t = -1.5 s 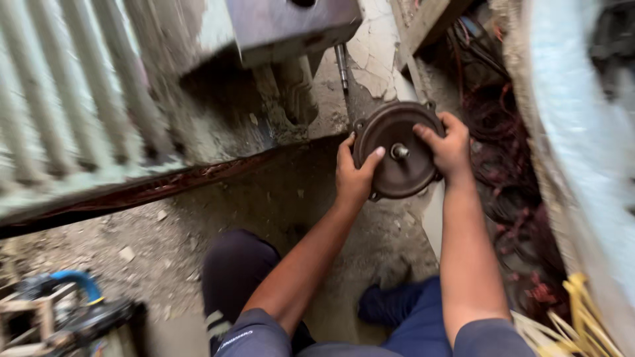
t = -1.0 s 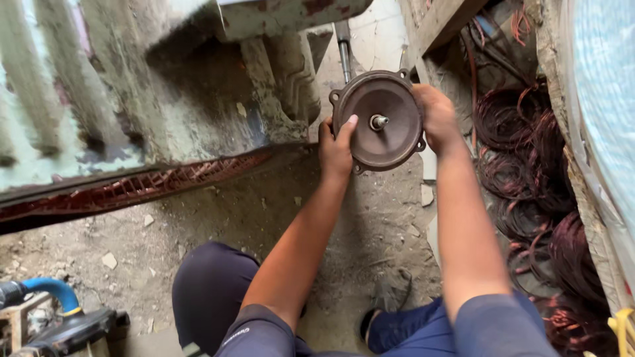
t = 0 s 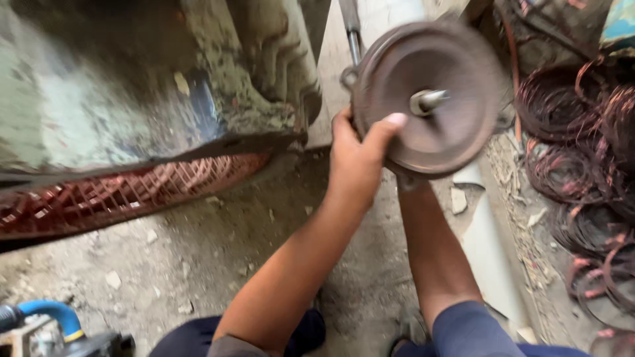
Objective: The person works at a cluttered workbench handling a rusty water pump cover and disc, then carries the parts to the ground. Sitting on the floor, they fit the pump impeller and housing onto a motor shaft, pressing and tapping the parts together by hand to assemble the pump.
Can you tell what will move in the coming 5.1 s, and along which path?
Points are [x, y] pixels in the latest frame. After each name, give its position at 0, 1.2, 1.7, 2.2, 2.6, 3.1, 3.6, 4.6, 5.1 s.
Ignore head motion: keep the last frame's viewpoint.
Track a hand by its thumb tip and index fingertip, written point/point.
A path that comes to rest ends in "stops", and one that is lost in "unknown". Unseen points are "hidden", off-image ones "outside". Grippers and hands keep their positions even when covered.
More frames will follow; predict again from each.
rusty pump cover with rotor shaft: [425, 101] [411, 131] [486, 200] hidden hidden hidden hidden outside outside
left hand: [393, 118]/[369, 104] [388, 145]/[367, 128] [445, 241]/[413, 201] unknown
right hand: [414, 115]/[393, 101] [403, 125]/[383, 109] [456, 200]/[430, 172] unknown

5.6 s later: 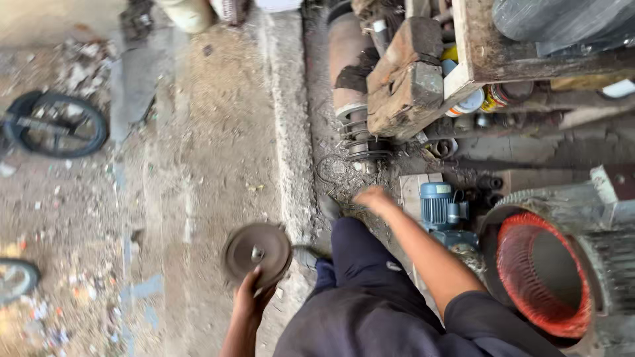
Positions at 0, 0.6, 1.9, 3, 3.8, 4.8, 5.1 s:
rusty pump cover with rotor shaft: [257, 255] [215, 264] [186, 265] outside [161, 336] [167, 260] [194, 253]
cracked wooden block: [407, 79] [408, 89] [368, 115] [239, 243] [247, 218] stops
left hand: [256, 271]/[261, 269] [221, 245]/[228, 253] [186, 262]/[196, 265] outside [156, 337]/[161, 340] [146, 287]/[163, 280] [156, 284]/[168, 276]
right hand: [348, 198]/[354, 196] [396, 112]/[404, 115] [386, 85]/[385, 99] [189, 236]/[204, 241] [265, 256]/[283, 246] [176, 297]/[184, 267] [200, 264]/[214, 242]

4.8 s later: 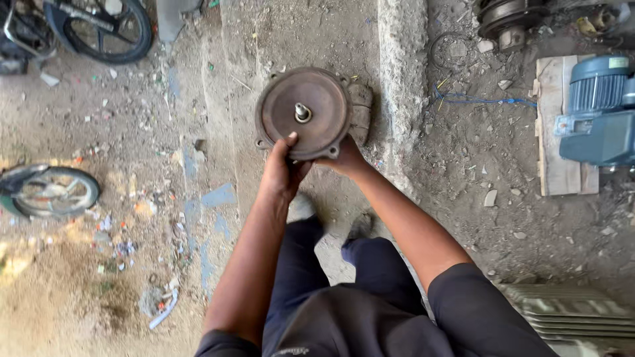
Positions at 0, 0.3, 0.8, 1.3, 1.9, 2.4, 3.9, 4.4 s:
rusty pump cover with rotor shaft: [304, 114] [321, 118] [336, 108] [330, 132] [320, 124] [322, 121] [323, 123] [339, 141]
left hand: [290, 136]/[302, 136] [298, 137]/[303, 136] [316, 126]/[318, 122] [319, 143]/[314, 139] [311, 140]/[306, 125] [314, 134]/[311, 128] [303, 127]/[297, 113] [307, 114]/[320, 127]
right hand: [308, 164]/[312, 133] [315, 141]/[327, 118] [326, 116]/[340, 102] [321, 140]/[328, 127] [318, 137]/[326, 125] [314, 134]/[320, 122] [318, 138]/[323, 123] [337, 157]/[345, 152]

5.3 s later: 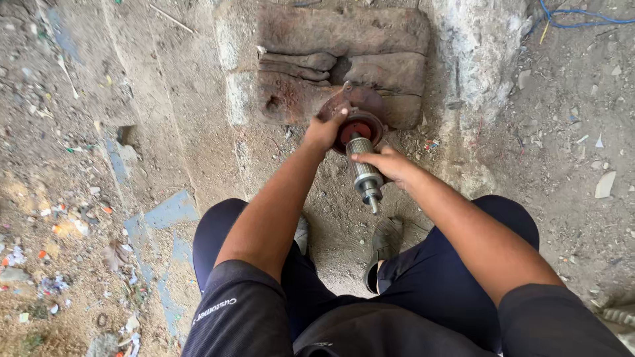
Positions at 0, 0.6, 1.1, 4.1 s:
rusty pump cover with rotor shaft: [359, 142] [359, 124] [372, 115] [370, 85]
left hand: [350, 106]/[321, 114] [344, 110]/[323, 104] [356, 102]/[332, 106] [366, 99]/[363, 63]
right hand: [348, 155]/[358, 155] [366, 108]/[352, 118] [377, 142]/[392, 93] [399, 43]/[407, 19]

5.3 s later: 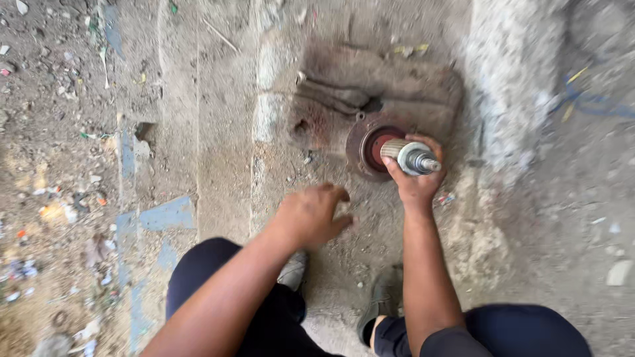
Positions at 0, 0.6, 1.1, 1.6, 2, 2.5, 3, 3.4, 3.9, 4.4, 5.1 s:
rusty pump cover with rotor shaft: [392, 150] [405, 137] [483, 128] [394, 136] [504, 134] [400, 157] [405, 161] [408, 163] [541, 145] [400, 173] [477, 169]
left hand: [355, 219]/[344, 198] [347, 250]/[334, 228] [365, 224]/[346, 208] [351, 236]/[333, 218] [360, 218]/[345, 204] [346, 234]/[327, 214] [353, 217]/[333, 200] [340, 229]/[319, 214] [344, 210]/[324, 195] [343, 222]/[322, 209] [338, 211]/[319, 199]
right hand: [386, 158]/[415, 138] [394, 136]/[426, 111] [486, 141]/[549, 106] [396, 132]/[429, 100] [542, 168]/outside [397, 161]/[424, 136] unknown

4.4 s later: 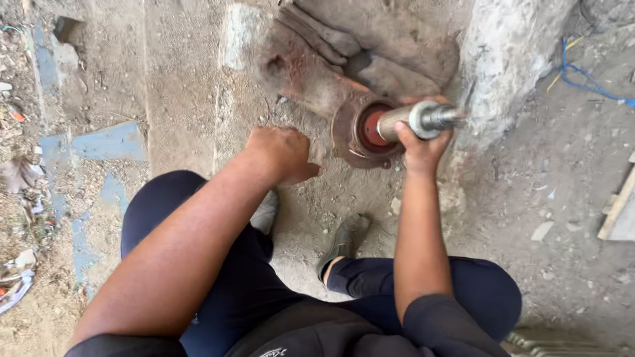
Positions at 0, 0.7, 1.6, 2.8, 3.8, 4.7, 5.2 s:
rusty pump cover with rotor shaft: [389, 126] [485, 136] [482, 147] [516, 142] [543, 109] [532, 119] [490, 125]
left hand: [323, 174]/[300, 156] [317, 161]/[296, 144] [401, 97]/[391, 104] [471, 187]/[522, 144] outside outside/[541, 70] [545, 121]/[459, 104]
right hand: [395, 117]/[429, 90] [522, 181]/[563, 139] [571, 188]/outside outside outside outside [569, 92]/[613, 51]

